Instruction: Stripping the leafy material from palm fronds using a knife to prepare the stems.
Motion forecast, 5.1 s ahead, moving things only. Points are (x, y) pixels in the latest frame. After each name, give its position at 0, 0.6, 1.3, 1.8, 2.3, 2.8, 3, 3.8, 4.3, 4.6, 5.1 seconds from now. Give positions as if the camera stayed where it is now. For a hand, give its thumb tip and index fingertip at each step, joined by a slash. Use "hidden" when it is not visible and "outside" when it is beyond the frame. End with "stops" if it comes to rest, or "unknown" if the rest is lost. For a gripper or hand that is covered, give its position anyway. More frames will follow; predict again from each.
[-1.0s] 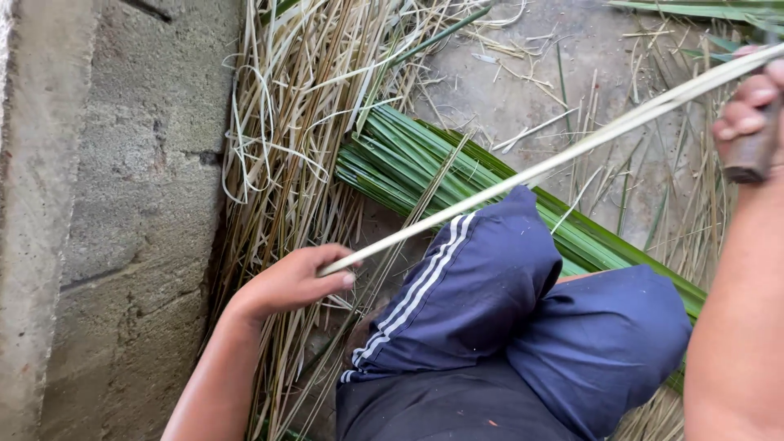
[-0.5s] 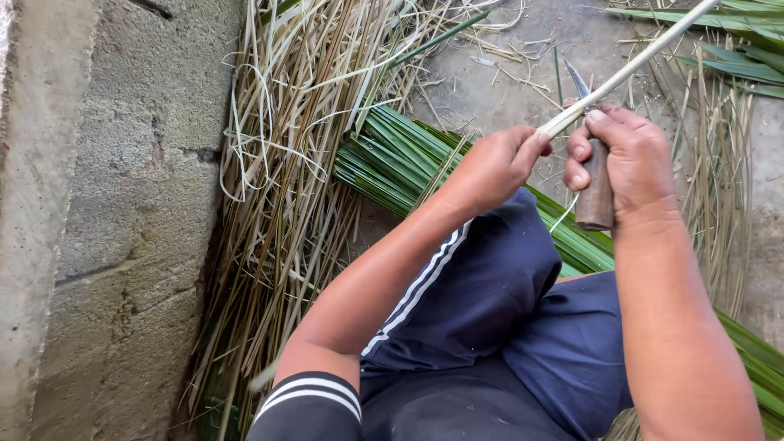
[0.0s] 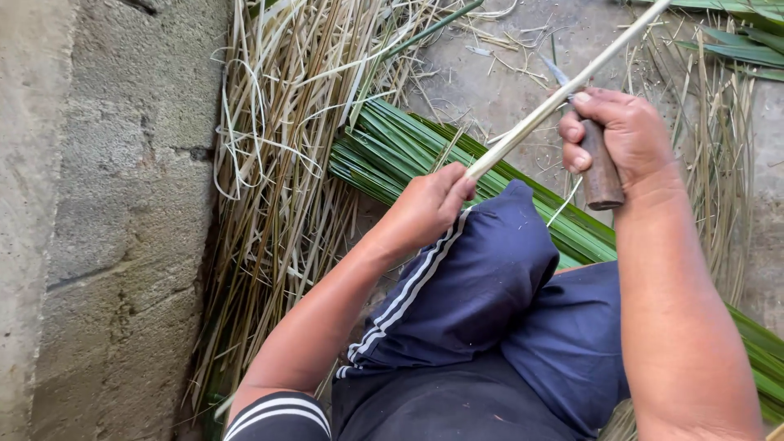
curved knife with wooden handle: (588, 130) (546, 105) (690, 44) (697, 63) (530, 117) (516, 129) (532, 124) (558, 122) (575, 120) (520, 130) (580, 108)
long thin palm frond stem: (545, 110) (476, 120) (486, 155) (482, 152) (478, 128) (490, 108) (479, 122) (438, 164) (460, 142) (475, 144) (477, 164)
pale peeled palm strip: hidden hidden hidden hidden hidden (484, 40) (508, 45) (311, 226) (326, 228) (326, 231) (161, 161)
left hand: (470, 184)/(466, 200) (375, 232)/(372, 250) (303, 306)/(303, 323) (278, 323)/(279, 337) (360, 260)/(364, 248) (453, 163)/(458, 151) (447, 164)/(437, 170) (397, 228)/(386, 232) (423, 206)/(419, 193) (433, 218)/(421, 193) (34, 44)/(64, 26)
right hand: (581, 98)/(577, 101) (539, 77)/(535, 77) (689, 9)/(661, 1) (687, 4)/outside (522, 84)/(516, 85) (509, 103)/(493, 96) (524, 95)/(520, 95) (676, 32)/(661, 21) (545, 97)/(553, 84) (502, 107)/(507, 108) (574, 78)/(564, 83)

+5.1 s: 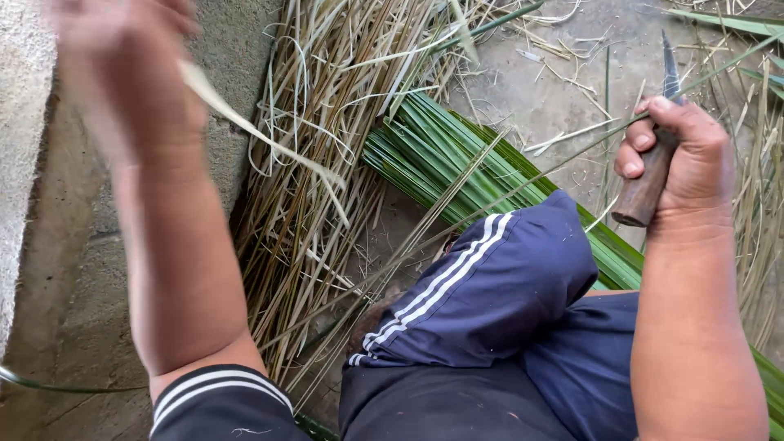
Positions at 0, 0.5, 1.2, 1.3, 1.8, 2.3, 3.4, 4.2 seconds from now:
curved knife with wooden handle: (663, 135) (661, 135) (656, 141) (653, 141) (715, 145) (728, 126) (675, 128) (629, 142)
long thin palm frond stem: (539, 176) (545, 173) (567, 154) (565, 153) (629, 122) (588, 169) (618, 135) (598, 137)
pale peeled palm strip: (251, 129) (417, 124) (307, 171) hidden hidden hidden hidden hidden
left hand: outside (396, 109)/(382, 121) (402, 151)/(405, 134) (478, 143)/(489, 128) (581, 144)/(583, 159) (524, 200)/(528, 210) (626, 189)/(607, 172) (597, 187)/(578, 175)
right hand: (661, 104)/(649, 108) (659, 105)/(651, 108) (658, 103)/(641, 108) (663, 103)/(640, 109) (758, 111)/(709, 102) outside/(723, 96) (694, 125)/(676, 110) (753, 148)/(775, 148)

